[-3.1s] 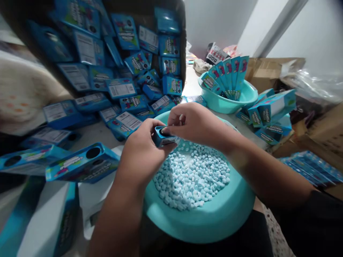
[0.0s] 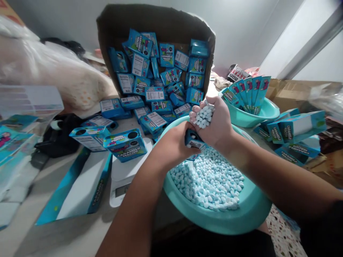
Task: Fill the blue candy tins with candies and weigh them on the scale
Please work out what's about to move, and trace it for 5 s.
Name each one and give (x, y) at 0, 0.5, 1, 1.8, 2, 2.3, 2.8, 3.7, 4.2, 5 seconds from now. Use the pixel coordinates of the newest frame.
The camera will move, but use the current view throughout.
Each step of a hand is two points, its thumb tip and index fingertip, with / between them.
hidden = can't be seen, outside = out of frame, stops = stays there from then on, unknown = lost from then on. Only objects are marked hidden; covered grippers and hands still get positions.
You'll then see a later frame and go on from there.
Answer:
blue candy tin: (194, 142) (192, 139) (193, 138) (192, 132) (188, 130) (187, 131) (187, 130) (185, 129) (183, 124) (181, 122)
left hand: (200, 150)/(200, 134) (201, 145)/(200, 128) (199, 143)/(197, 129) (199, 137)/(192, 123) (194, 136)/(187, 121) (194, 137)/(190, 123) (193, 134)/(186, 122) (188, 131)/(181, 128) (185, 127)/(177, 125) (185, 126)/(176, 124)
right hand: (204, 92)/(200, 108) (208, 89)/(203, 103) (210, 84)/(195, 101) (211, 77)/(200, 97) (196, 119)/(200, 124) (197, 123)/(200, 130) (191, 117)/(186, 119) unknown

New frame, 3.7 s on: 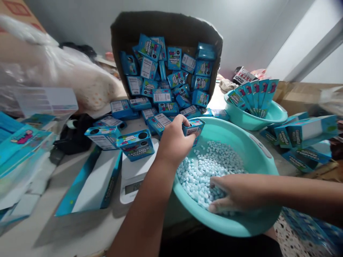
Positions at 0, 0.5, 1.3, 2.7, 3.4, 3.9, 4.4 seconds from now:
blue candy tin: (193, 131) (191, 126) (190, 124) (201, 137) (201, 138) (196, 136) (195, 139)
handful of pale blue candies: hidden hidden hidden (206, 116) (203, 126) hidden hidden
left hand: (196, 133)/(189, 129) (194, 129)/(185, 126) (194, 128)/(184, 125) (209, 148)/(204, 125) (208, 146)/(205, 128) (207, 140)/(197, 118) (202, 143)/(205, 125)

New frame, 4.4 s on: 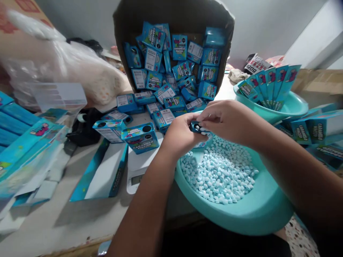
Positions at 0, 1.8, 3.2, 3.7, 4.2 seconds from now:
blue candy tin: (200, 133) (203, 125) hidden hidden (207, 104)
left hand: (208, 137)/(212, 119) (142, 121)/(119, 90) (98, 134)/(76, 110) (65, 130)/(64, 118) (104, 130)/(96, 122)
right hand: (201, 122)/(199, 126) (206, 127)/(199, 111) unknown

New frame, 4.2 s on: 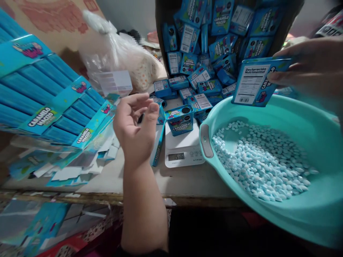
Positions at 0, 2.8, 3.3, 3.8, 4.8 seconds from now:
blue candy tin: (259, 82) (179, 78) (180, 122) stops
right hand: (268, 81)/(269, 60) (196, 83)/(197, 56) (197, 116)/(193, 103) (332, 174)/(315, 167) (257, 157)/(239, 138)

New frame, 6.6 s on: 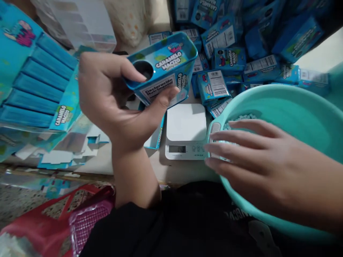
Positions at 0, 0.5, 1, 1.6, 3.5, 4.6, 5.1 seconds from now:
blue candy tin: (163, 73) (177, 80) (177, 78) (175, 81) (187, 88) (188, 103) (187, 111)
left hand: (172, 87)/(143, 85) (184, 96)/(162, 89) (182, 93)/(163, 89) (182, 98)/(165, 90) (189, 105)/(176, 101) (194, 117)/(184, 110) (190, 120)/(181, 119)
right hand: (221, 170)/(209, 173) (200, 175)/(198, 167) (193, 174)/(195, 168) (193, 176)/(193, 167) (253, 154)/(239, 157) (244, 160)/(239, 157) (244, 159)/(239, 157)

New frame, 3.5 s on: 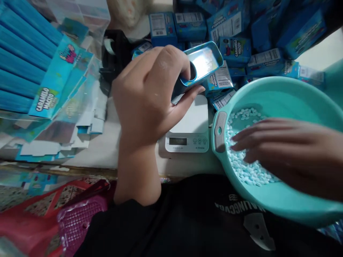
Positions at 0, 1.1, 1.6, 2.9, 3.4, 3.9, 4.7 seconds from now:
blue candy tin: (198, 69) (196, 89) (194, 98) (191, 101) (197, 97) (244, 98) (249, 102)
left hand: (201, 88)/(188, 82) (202, 105)/(191, 97) (197, 109)/(188, 106) (195, 117)/(188, 72) (190, 108)/(189, 89) (231, 115)/(268, 110) (236, 120)/(271, 120)
right hand: (262, 143)/(246, 147) (245, 153)/(240, 150) (245, 152)/(240, 150) (248, 161)/(243, 155) (247, 161)/(243, 154) (246, 159)/(244, 152) (246, 155)/(246, 148)

